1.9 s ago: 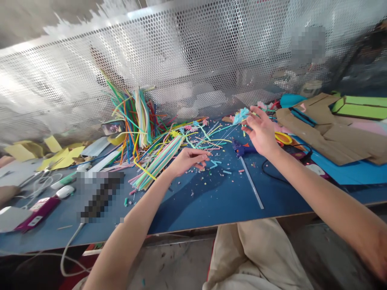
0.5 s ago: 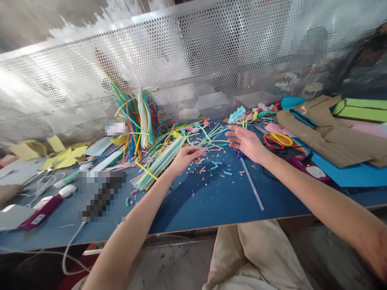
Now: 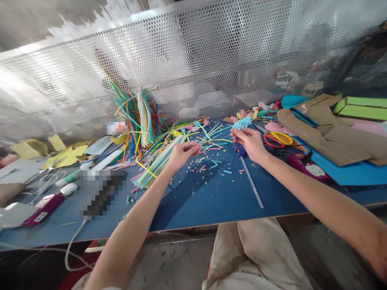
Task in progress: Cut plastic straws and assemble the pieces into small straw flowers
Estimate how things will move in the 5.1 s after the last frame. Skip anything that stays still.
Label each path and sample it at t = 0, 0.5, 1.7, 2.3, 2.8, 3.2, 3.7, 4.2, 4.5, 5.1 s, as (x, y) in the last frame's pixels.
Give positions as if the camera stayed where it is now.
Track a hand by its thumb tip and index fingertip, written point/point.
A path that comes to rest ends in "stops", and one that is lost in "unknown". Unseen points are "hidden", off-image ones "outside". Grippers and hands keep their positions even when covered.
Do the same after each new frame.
light blue straw flower: (243, 123) (221, 137) stops
blue hot glue gun with glue stick: (241, 151) (241, 151) (241, 151) (242, 149) (244, 132) (240, 143) (236, 150) stops
short thin pink stick: (203, 147) hidden hidden hidden hidden (213, 149) stops
left hand: (199, 147)/(200, 147) (193, 149)/(193, 149) (211, 143)/(217, 142) (211, 155)/(213, 154) (208, 152)/(209, 152) (210, 153)/(211, 153) stops
right hand: (237, 130)/(233, 131) (262, 110)/(259, 111) (237, 142)/(230, 136) (251, 151)/(248, 144) (237, 134)/(243, 135) (233, 150)/(247, 149) (232, 157)/(244, 155) stops

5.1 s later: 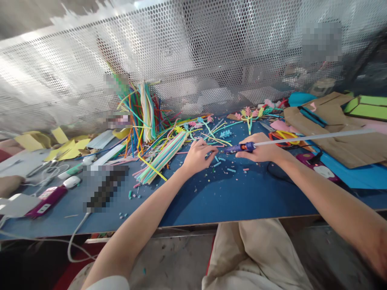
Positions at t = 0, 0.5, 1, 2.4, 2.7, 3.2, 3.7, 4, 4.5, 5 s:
blue hot glue gun with glue stick: (244, 147) (244, 147) (244, 147) (244, 147) (244, 147) (252, 130) (265, 139) stops
short thin pink stick: (219, 147) (219, 147) (219, 147) (219, 147) (219, 147) (218, 147) (215, 146) (209, 137) (221, 119) (232, 119)
left hand: (215, 152)/(217, 152) (215, 153)/(217, 151) (216, 153)/(216, 151) (215, 152)/(216, 151) (215, 152)/(217, 152) (213, 149)/(214, 148) (208, 144)/(210, 142) (201, 140)/(206, 135) (211, 123)/(219, 121) (266, 116)/(274, 114)
right hand: (236, 155)/(247, 154) (236, 154)/(247, 154) (236, 153)/(248, 153) (237, 154)/(247, 153) (236, 153)/(247, 153) (250, 137)/(258, 132) (235, 147)/(234, 144) (230, 152)/(224, 150) (231, 149)/(223, 146) (245, 133)/(241, 124)

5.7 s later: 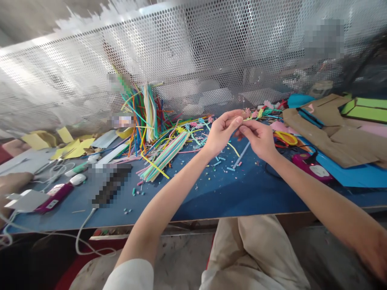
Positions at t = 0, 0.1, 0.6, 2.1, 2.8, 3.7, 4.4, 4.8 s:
long light blue straw strip: hidden hidden hidden (180, 121) (224, 131) (181, 140) (188, 146) (186, 151)
short thin pink stick: (243, 121) (239, 122) (236, 127) (234, 133) (236, 128) (231, 137) (228, 134) (228, 134)
left hand: (242, 118)/(243, 115) (233, 120)/(229, 121) (179, 139)/(178, 141) (167, 124)/(168, 121) (214, 142)/(217, 138) (214, 142)/(216, 139) (220, 146)/(223, 144) (222, 147)/(224, 144)
right hand: (241, 128)/(236, 128) (249, 121)/(243, 122) (241, 130)/(236, 128) (237, 135)/(235, 133) (242, 130)/(236, 130) (236, 140)/(233, 140) (234, 140)/(229, 134) (234, 140)/(228, 135)

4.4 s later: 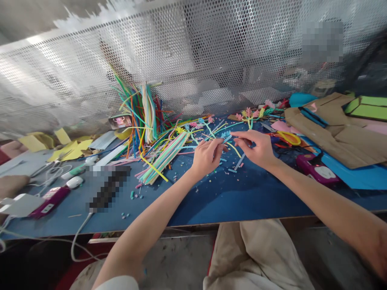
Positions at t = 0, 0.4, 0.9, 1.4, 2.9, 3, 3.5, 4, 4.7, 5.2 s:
long light blue straw strip: (189, 147) (187, 153) (188, 158) (188, 157) (190, 151) (190, 152) (191, 150) (192, 150) (192, 151) (177, 142)
short thin pink stick: (230, 135) (230, 134) (230, 135) (227, 137) (225, 139) (226, 139) (225, 143) (227, 145) (230, 142) (228, 141)
left hand: (222, 147)/(225, 144) (223, 148)/(226, 145) (224, 148)/(227, 144) (222, 143)/(227, 141) (221, 146)/(224, 152) (222, 147)/(223, 153) (225, 149)/(223, 156) (227, 151)/(224, 158) (228, 150)/(229, 150) (225, 151)/(224, 150)
right hand: (237, 141)/(231, 134) (237, 141)/(230, 135) (238, 140)/(230, 136) (237, 142)/(227, 137) (234, 144)/(225, 139) (234, 144)/(226, 138) (230, 147)/(225, 143) (230, 149)/(228, 147) (232, 143)/(231, 144) (233, 143)/(230, 143)

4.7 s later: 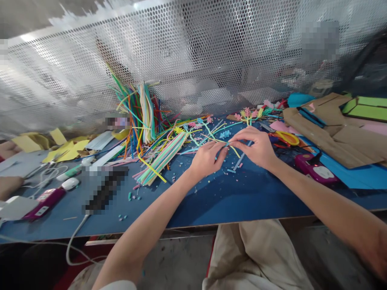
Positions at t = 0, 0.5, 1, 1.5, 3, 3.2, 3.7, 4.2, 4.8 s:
long light blue straw strip: (190, 151) (176, 142) (178, 138) (192, 138) (221, 143) (223, 143) (194, 142) (200, 143) (195, 138)
left hand: (227, 150)/(228, 150) (224, 151)/(223, 150) (220, 150)/(220, 149) (228, 157)/(227, 157) (225, 156)/(224, 132) (225, 155)/(226, 137) (220, 151)/(227, 144) (219, 151)/(228, 145) (225, 148)/(224, 147)
right hand: (231, 143)/(230, 145) (232, 143)/(229, 143) (229, 153)/(224, 155) (235, 140)/(231, 141) (232, 147)/(230, 146) (231, 145)/(229, 142) (229, 148)/(230, 146) stops

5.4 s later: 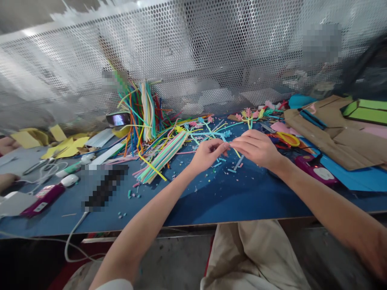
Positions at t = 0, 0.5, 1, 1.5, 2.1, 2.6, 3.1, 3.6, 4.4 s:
long light blue straw strip: (195, 139) (175, 140) (194, 199) (175, 144) (178, 131) (196, 135) (187, 139) (174, 129) (197, 127)
short thin pink stick: (230, 144) (230, 144) (229, 143) (230, 144) (230, 140) (227, 138) (230, 140) (219, 142) (226, 143)
left hand: (230, 145)/(228, 153) (222, 150)/(225, 147) (224, 150)/(225, 145) (225, 150)/(223, 148) (225, 146)/(224, 145) (222, 142)/(220, 143) (226, 145)/(224, 149) (218, 141)/(216, 144) (225, 144)/(225, 146)
right hand: (235, 151)/(228, 148) (232, 146)/(229, 145) (232, 146)/(230, 145) (231, 147)/(230, 146) (234, 142)/(233, 142) (230, 142)/(227, 137) (233, 140)/(232, 140) (275, 109)/(266, 112) (228, 144)/(226, 144)

